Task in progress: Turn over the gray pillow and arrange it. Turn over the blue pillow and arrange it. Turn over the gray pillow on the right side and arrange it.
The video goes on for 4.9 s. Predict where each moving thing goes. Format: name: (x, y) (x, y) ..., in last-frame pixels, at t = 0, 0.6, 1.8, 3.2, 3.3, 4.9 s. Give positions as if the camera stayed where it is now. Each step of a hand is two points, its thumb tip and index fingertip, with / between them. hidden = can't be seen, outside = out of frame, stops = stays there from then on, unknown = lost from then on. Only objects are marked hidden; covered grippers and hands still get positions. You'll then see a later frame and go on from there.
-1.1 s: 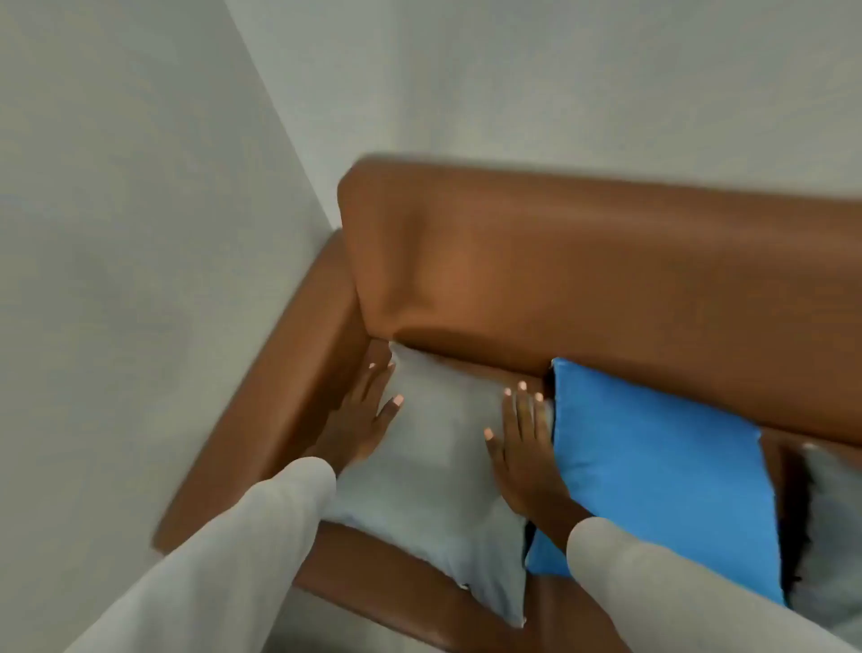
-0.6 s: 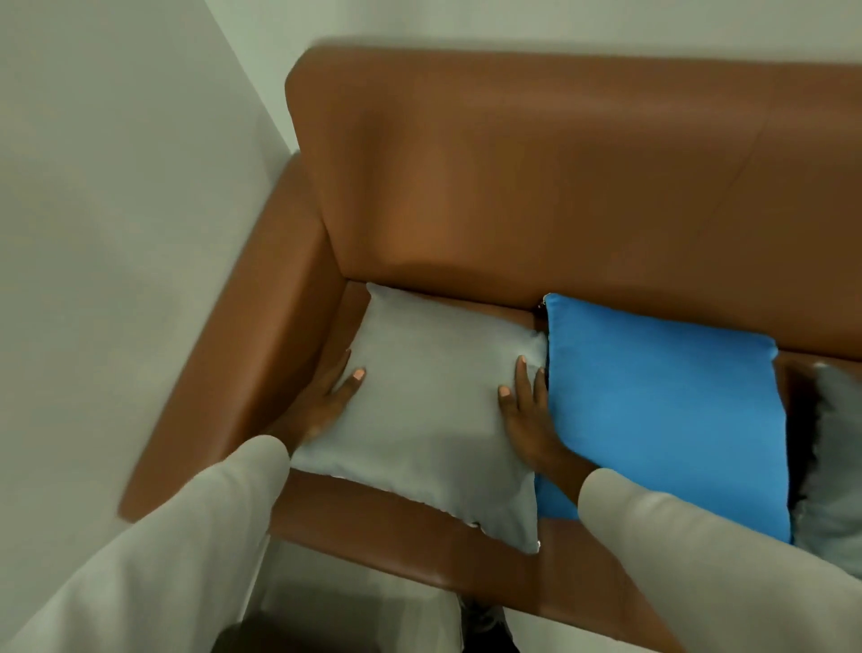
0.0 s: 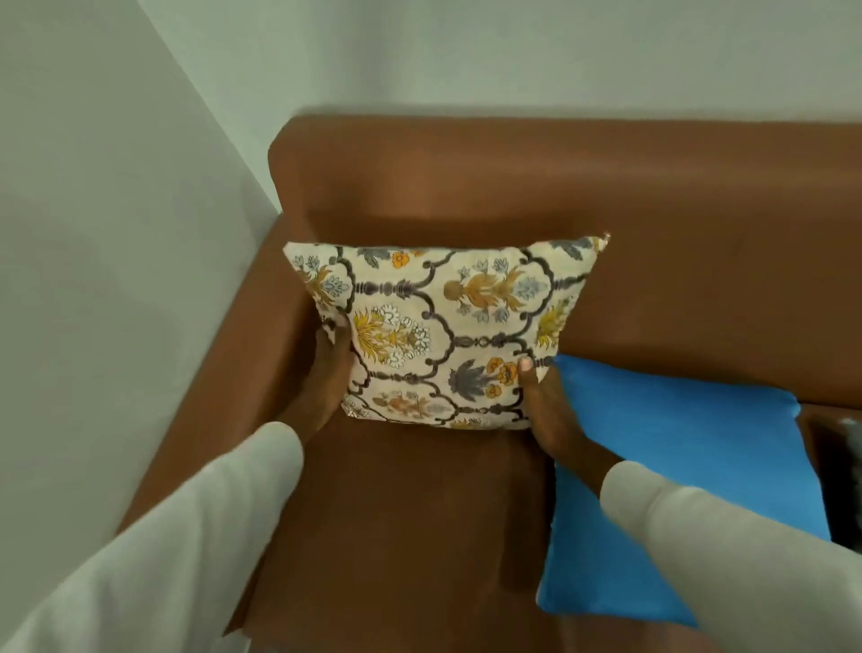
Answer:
cream floral pillow with gray back: (439, 334) (443, 358) (409, 374) stops
blue pillow with navy fan-patterned side: (680, 478) (680, 478) (681, 494) (713, 374) (708, 367) (762, 383)
left hand: (339, 305)/(332, 307) (421, 354)/(414, 308) (623, 459)/(596, 414) (688, 390)/(676, 335) (684, 379)/(657, 324) unknown
right hand: (524, 351)/(522, 355) (441, 356)/(440, 311) (815, 496)/(809, 462) (714, 402)/(709, 360) (722, 394)/(720, 350) unknown

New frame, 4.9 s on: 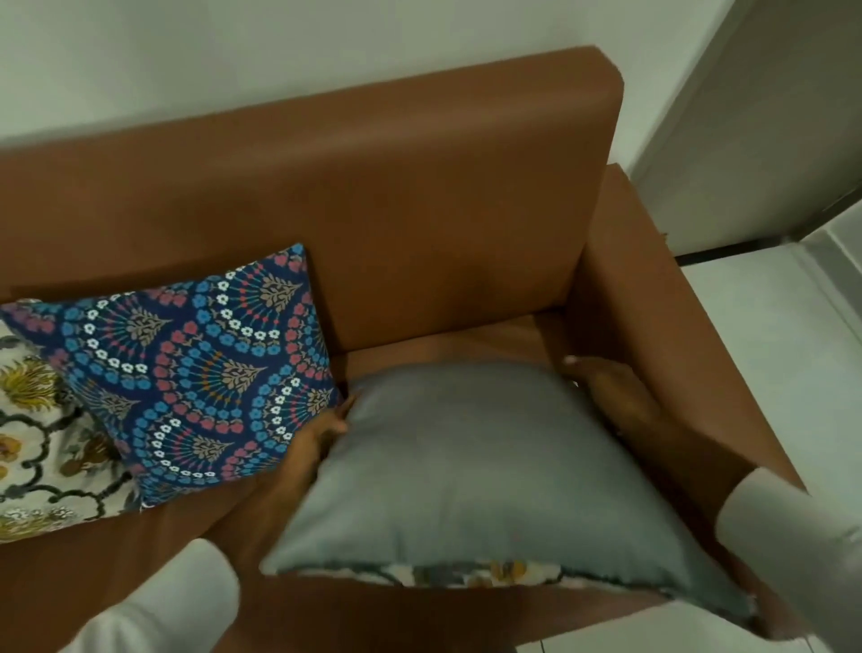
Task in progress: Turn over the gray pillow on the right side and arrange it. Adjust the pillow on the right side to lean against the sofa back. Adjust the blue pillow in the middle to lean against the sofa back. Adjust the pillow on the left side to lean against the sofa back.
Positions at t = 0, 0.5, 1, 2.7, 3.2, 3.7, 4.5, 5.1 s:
cream floral pillow with gray back: (47, 451) (47, 451) (47, 451) (47, 451) (47, 451) (47, 451) (47, 451) (54, 432)
blue pillow with navy fan-patterned side: (189, 384) (189, 384) (189, 384) (189, 384) (189, 384) (186, 377) (148, 337) (173, 333)
cream floral pillow with gray back: hidden (464, 334) (458, 317) (473, 284) (473, 291) stops

